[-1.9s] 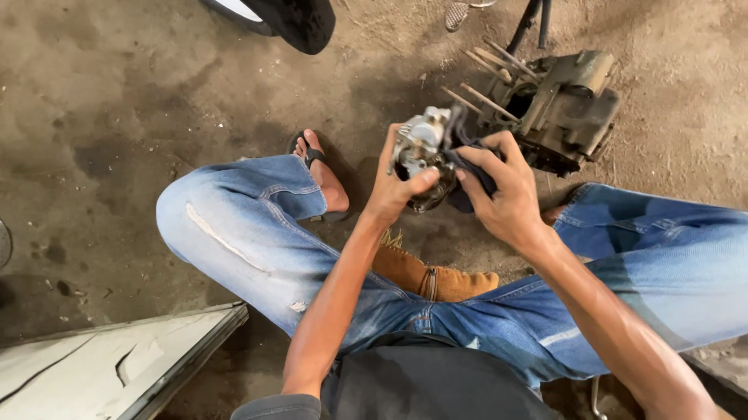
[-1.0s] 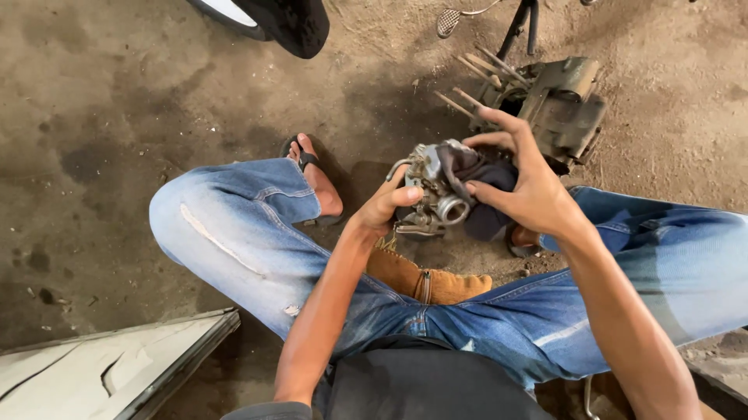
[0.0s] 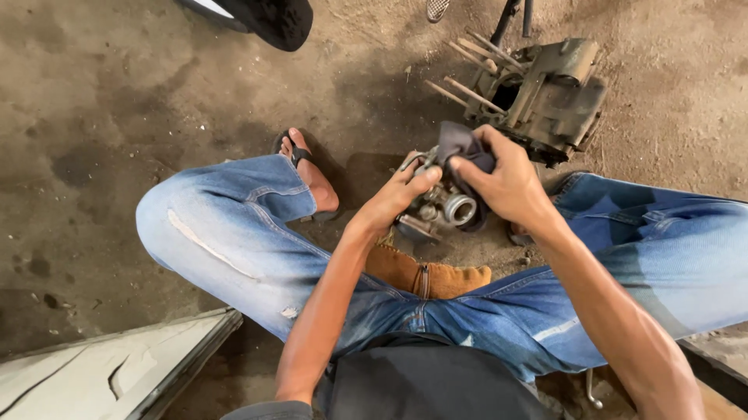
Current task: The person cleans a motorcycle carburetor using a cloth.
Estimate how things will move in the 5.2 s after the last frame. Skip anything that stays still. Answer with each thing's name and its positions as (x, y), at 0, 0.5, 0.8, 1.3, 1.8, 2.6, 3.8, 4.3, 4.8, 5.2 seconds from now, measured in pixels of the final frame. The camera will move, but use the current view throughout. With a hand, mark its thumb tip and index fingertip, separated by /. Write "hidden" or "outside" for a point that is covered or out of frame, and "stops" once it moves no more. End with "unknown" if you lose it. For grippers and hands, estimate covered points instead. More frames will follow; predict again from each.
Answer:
silver motorcycle carburetor: (437, 201) (451, 171) (427, 163) (424, 165) (418, 157) (408, 165) (404, 154) (403, 152) (407, 158) (413, 164)
dark gray cloth: (467, 161) (571, 140) (548, 150) (499, 164) (488, 157) (445, 170) (536, 158) (452, 188) (449, 181) (462, 207)
left hand: (435, 172)/(441, 164) (450, 211)/(432, 148) (419, 192)/(444, 161) (426, 192)/(435, 160) (418, 169)/(429, 150) (421, 186)/(419, 158) (371, 156)/(425, 128) (382, 158)/(425, 133) (374, 164)/(420, 147) (378, 171)/(423, 149)
right hand: (455, 163)/(467, 151) (606, 81)/(585, 90) (548, 134)/(556, 107) (489, 164)/(499, 144) (516, 125)/(532, 110) (447, 154)/(454, 152) (554, 139)/(547, 124) (437, 183)/(442, 164) (436, 194)/(439, 157) (457, 178)/(460, 173)

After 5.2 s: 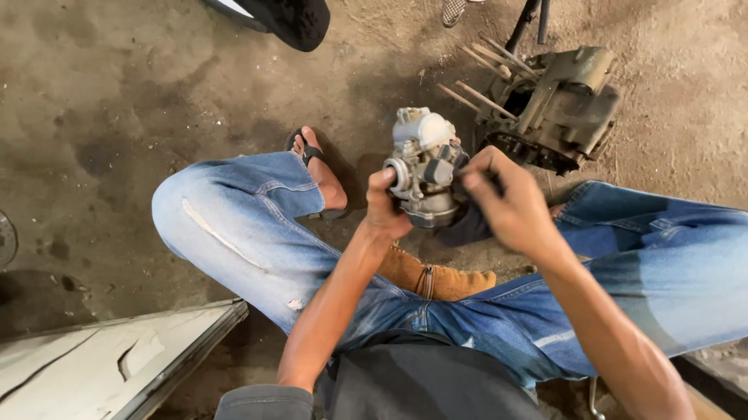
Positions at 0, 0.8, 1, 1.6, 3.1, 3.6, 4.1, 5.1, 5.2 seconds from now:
silver motorcycle carburetor: (424, 166) (413, 157) (422, 155) (398, 142) (452, 165) (470, 158) (454, 184) (430, 174) (428, 178)
dark gray cloth: (471, 210) (452, 190) (452, 215) (433, 155) (463, 223) (486, 205) (516, 182) (460, 183) (452, 181)
left hand: (389, 170)/(434, 152) (380, 163)/(430, 137) (399, 167)/(435, 151) (374, 144)/(415, 126) (463, 201)/(462, 156) (457, 205)/(428, 117) (432, 206)/(451, 132) (446, 209)/(430, 136) (443, 214)/(434, 142)
right hand: (467, 180)/(470, 176) (454, 196)/(448, 178) (451, 199)/(442, 187) (437, 199)/(435, 156) (491, 177)/(460, 164) (531, 152)/(516, 149) (562, 145)/(536, 155) (459, 171)/(458, 130) (452, 183)/(444, 146)

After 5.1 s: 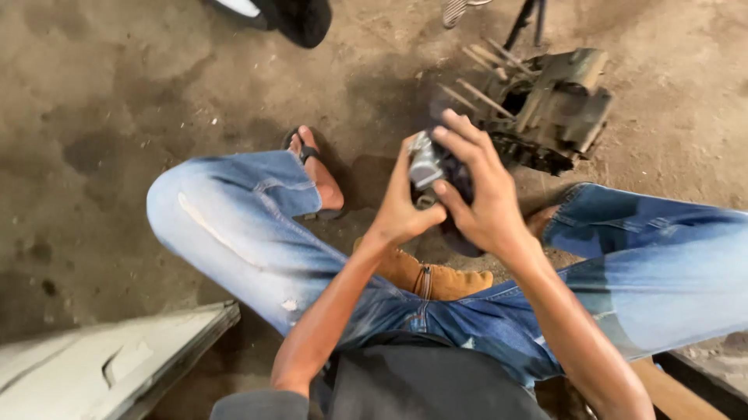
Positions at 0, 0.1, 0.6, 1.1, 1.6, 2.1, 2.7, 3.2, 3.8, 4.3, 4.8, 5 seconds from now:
silver motorcycle carburetor: (425, 173) (423, 176) (452, 191) (447, 175) (442, 182) (443, 188) (462, 164) (443, 175) (448, 171) (441, 174) (447, 176) (452, 177)
dark gray cloth: (456, 181) (448, 178) (548, 158) (545, 192) (495, 198) (490, 168) (515, 178) (494, 168) (534, 150) (494, 176) (502, 179) (500, 172)
left hand: (441, 207)/(424, 135) (439, 212)/(429, 141) (454, 228)/(450, 146) (443, 203)/(430, 127) (421, 209)/(439, 131) (407, 207)/(450, 136) (465, 189)/(445, 137) (461, 203)/(435, 147) (456, 198)/(428, 144) (462, 202)/(430, 148) (464, 203)/(436, 154) (473, 205)/(440, 152)
right hand: (455, 168)/(453, 128) (448, 181)/(439, 144) (586, 110)/(552, 108) (629, 147)/(574, 159) (512, 177)/(517, 186) (479, 178)/(481, 159) (547, 158)/(551, 143) (482, 186)/(484, 164) (523, 133)/(544, 98) (471, 175)/(468, 159) (477, 178)/(480, 165) (470, 171)/(479, 156)

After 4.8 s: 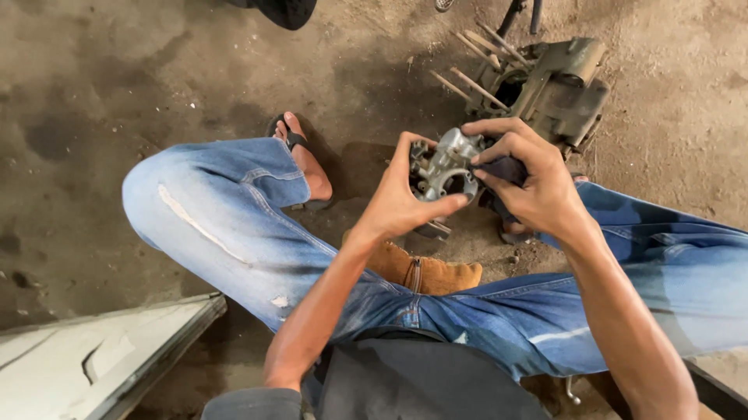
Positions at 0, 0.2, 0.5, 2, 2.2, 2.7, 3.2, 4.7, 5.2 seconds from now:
silver motorcycle carburetor: (445, 173) (451, 174) (446, 167) (453, 169) (449, 166) (449, 168) (436, 167) (451, 191) (459, 173)
dark gray cloth: (503, 177) (501, 170) (509, 174) (554, 138) (516, 177) (554, 137) (485, 173) (483, 184) (627, 151)
left hand: (463, 201)/(434, 149) (472, 203)/(439, 147) (463, 197)/(434, 144) (467, 205)/(434, 144) (462, 200)/(428, 141) (461, 202)/(426, 139) (457, 199)/(419, 139) (472, 220)/(452, 163) (471, 199)/(438, 150)
right hand: (476, 176)/(481, 162) (469, 167)/(480, 153) (478, 175)/(486, 161) (550, 96)/(568, 92) (492, 172)/(506, 147) (565, 85)/(589, 73) (465, 168)/(493, 148) (465, 152)/(468, 148) (737, 133)/(713, 101)

